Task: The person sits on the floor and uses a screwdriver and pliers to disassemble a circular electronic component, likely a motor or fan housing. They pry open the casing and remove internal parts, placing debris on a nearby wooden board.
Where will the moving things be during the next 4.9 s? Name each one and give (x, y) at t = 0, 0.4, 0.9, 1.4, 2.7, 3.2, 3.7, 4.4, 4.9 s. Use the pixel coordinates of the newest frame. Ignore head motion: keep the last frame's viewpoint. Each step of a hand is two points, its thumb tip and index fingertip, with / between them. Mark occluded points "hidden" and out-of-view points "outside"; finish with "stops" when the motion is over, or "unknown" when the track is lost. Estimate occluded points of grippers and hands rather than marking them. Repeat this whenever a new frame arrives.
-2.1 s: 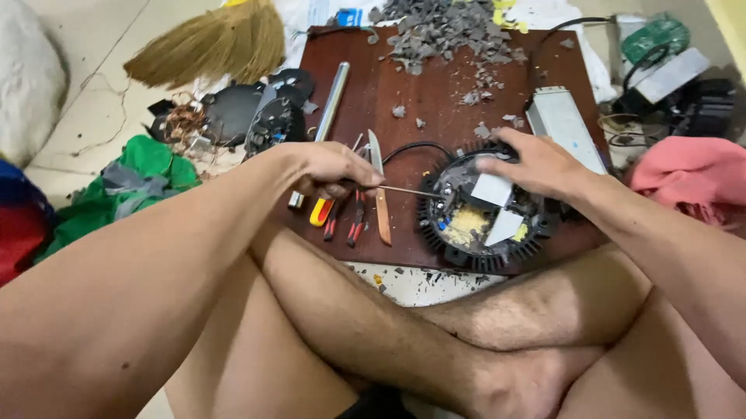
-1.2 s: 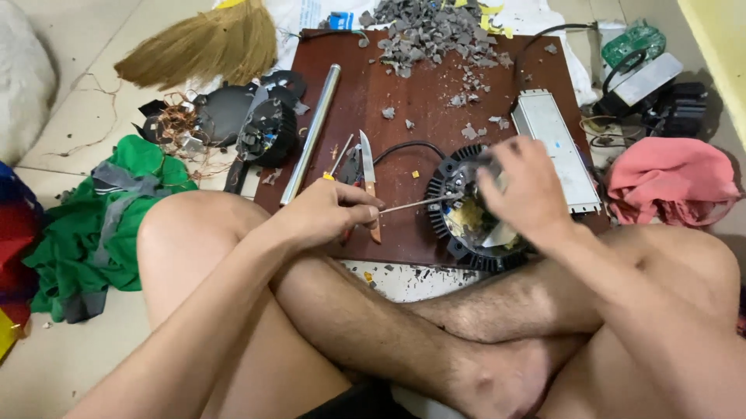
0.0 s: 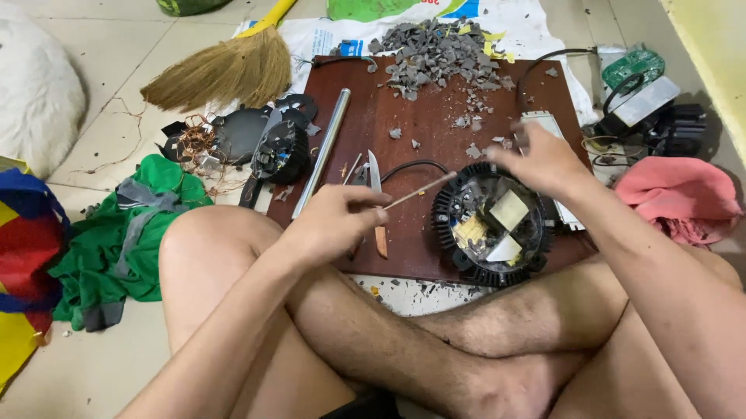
round black finned electronics housing: (492, 225) (481, 228) (460, 223) (469, 214) (473, 219) (465, 217) (469, 211) (472, 216) (470, 217)
long blue-handled screwdriver: (385, 208) (384, 209) (383, 209) (368, 207) hidden hidden (379, 203) hidden hidden
left hand: (383, 214)/(392, 202) (416, 218)/(420, 214) (380, 206)/(389, 205) (364, 208)/(370, 211) (397, 233)/(399, 226) (403, 205)/(398, 198) (377, 199)/(383, 200) (435, 200)/(433, 202) (405, 199)/(402, 194)
right hand: (483, 150)/(515, 130) (459, 217)/(492, 163) (446, 198)/(485, 161) (457, 193)/(502, 159) (451, 192)/(497, 155) (456, 196)/(496, 156) stops

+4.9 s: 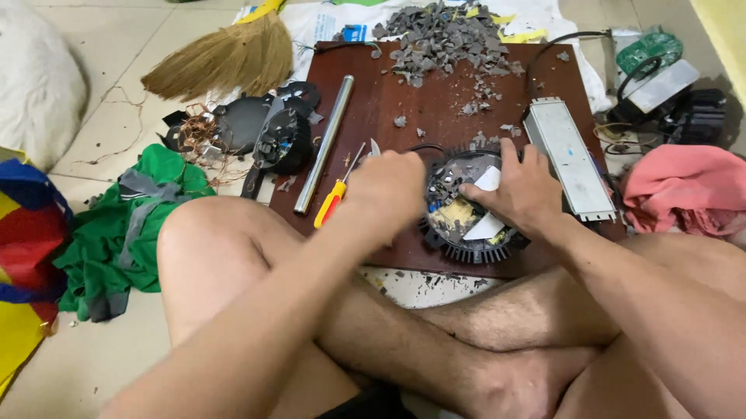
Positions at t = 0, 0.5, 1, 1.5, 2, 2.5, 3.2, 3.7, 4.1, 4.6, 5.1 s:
round black finned electronics housing: (476, 207) (473, 204) (493, 205) (493, 205) (493, 205) (493, 205) (493, 205) (493, 205) (493, 205) (493, 206) (476, 208)
long blue-handled screwdriver: hidden (382, 202) (371, 185) (380, 191) (380, 192) (379, 192) (382, 193) (381, 193) (380, 192) (412, 210) (394, 211)
left hand: (409, 189)/(406, 184) (379, 205)/(385, 201) (368, 181)/(374, 175) (376, 189)/(382, 185) (378, 190)/(385, 187) (375, 189)/(383, 187) (378, 192)/(384, 187) (377, 192)/(384, 186) (377, 193)/(385, 188) (408, 216)/(420, 203) (398, 213)/(406, 210)
right hand: (461, 189)/(504, 142) (460, 186)/(501, 141) (459, 210)/(462, 181) (464, 205)/(470, 187) (454, 199)/(468, 186) (478, 121)/(482, 134) (471, 186)/(491, 174) (480, 183)/(493, 176) (488, 76)/(503, 61) (495, 215)/(548, 162) (456, 207)/(486, 141)

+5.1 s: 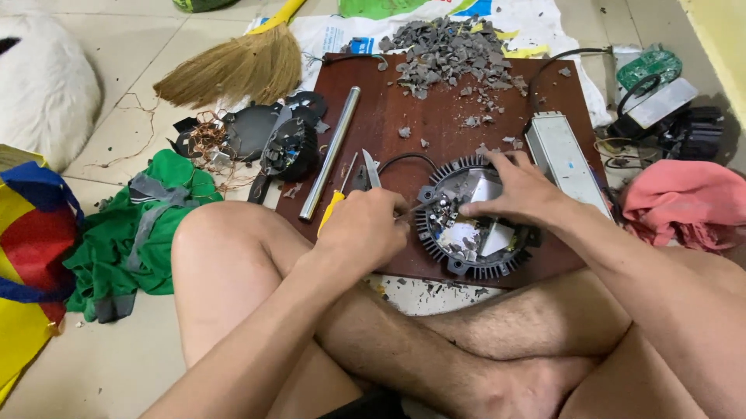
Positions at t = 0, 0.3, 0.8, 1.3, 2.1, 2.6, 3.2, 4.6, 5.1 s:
long blue-handled screwdriver: (396, 219) hidden hidden hidden (402, 207) (407, 195) (402, 195) (398, 215) (397, 219)
left hand: (400, 221)/(408, 218) (398, 237)/(402, 234) (402, 215)/(405, 219) (400, 232)/(403, 221) (409, 230)/(418, 212) (393, 217)/(410, 209) (390, 210)/(398, 206) (388, 221)/(395, 217) (395, 226)/(398, 219)
right hand: (457, 216)/(486, 153) (460, 216)/(475, 156) (446, 205)/(465, 153) (485, 162)/(514, 171) (464, 152)/(490, 141) (477, 154)/(501, 149) (485, 166)/(498, 166) (486, 186)/(488, 180) (492, 221)/(535, 189)

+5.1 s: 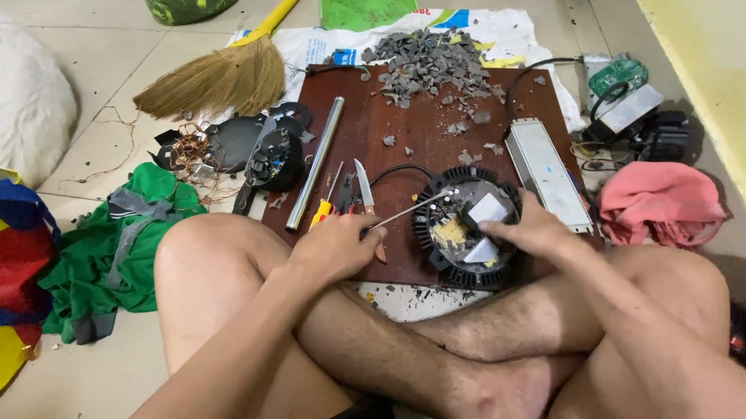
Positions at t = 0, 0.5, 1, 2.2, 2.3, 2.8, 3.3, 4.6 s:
long blue-handled screwdriver: (379, 226) (402, 234) (383, 237) (420, 261) stops
red and black pliers: (345, 200) (345, 200) (345, 200) (364, 213) (382, 201) (406, 217) (409, 201) (452, 236)
left hand: (380, 233)/(382, 227) (383, 247)/(390, 250) (383, 241)/(390, 234) (366, 228)/(369, 220) (381, 224)/(385, 204) (412, 252)/(408, 233) (407, 213)/(403, 187) (452, 212)/(455, 215)
right hand: (474, 225)/(514, 193) (469, 232)/(522, 205) (469, 228)/(526, 214) (494, 206)/(538, 222) (494, 207)/(537, 222) stops

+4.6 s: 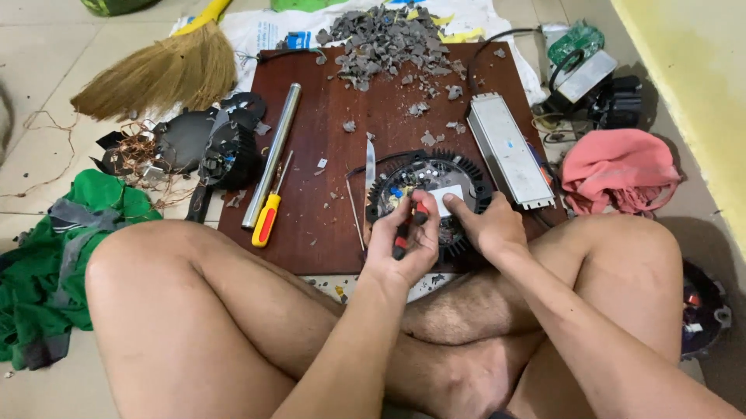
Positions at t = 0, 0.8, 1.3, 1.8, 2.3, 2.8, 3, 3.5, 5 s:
red and black pliers: (410, 221) (375, 211) (354, 187) (361, 186) (368, 187) (388, 211) (361, 222) (353, 238) (352, 199)
left hand: (409, 197)/(413, 199) (366, 241)/(373, 198) (355, 208)/(354, 171) (355, 198)/(365, 170) (368, 191)/(365, 182) (379, 211)/(386, 223) (368, 240)/(368, 220) (349, 247)/(349, 233) (358, 211)/(353, 180)
right hand: (451, 193)/(492, 199) (447, 193)/(493, 196) (446, 193)/(493, 197) (447, 192)/(493, 195) (447, 196)/(490, 199) (445, 195)/(483, 202) (442, 199)/(495, 187) (415, 207)/(420, 192) (428, 181)/(433, 171)

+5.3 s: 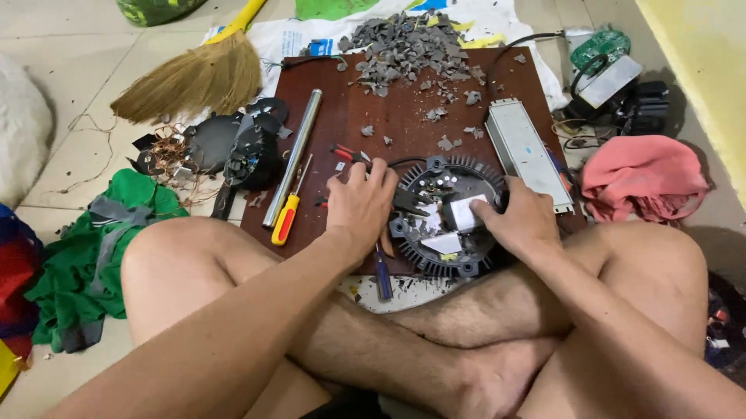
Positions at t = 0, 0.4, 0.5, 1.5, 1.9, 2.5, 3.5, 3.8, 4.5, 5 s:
red and black pliers: (379, 189) (373, 187) (383, 177) (382, 197) (388, 223) (422, 244) (369, 219) (400, 222) (407, 232) (411, 204)
left hand: (383, 198)/(382, 175) (374, 190)/(374, 175) (382, 182)/(384, 167) (390, 205)/(381, 197) (405, 227)/(402, 236) (447, 216)/(445, 229) (385, 210)/(373, 211) (396, 220)/(386, 229) (426, 220)/(428, 234) (441, 211)/(427, 222)
right hand: (475, 204)/(508, 185) (476, 198)/(502, 187) stops

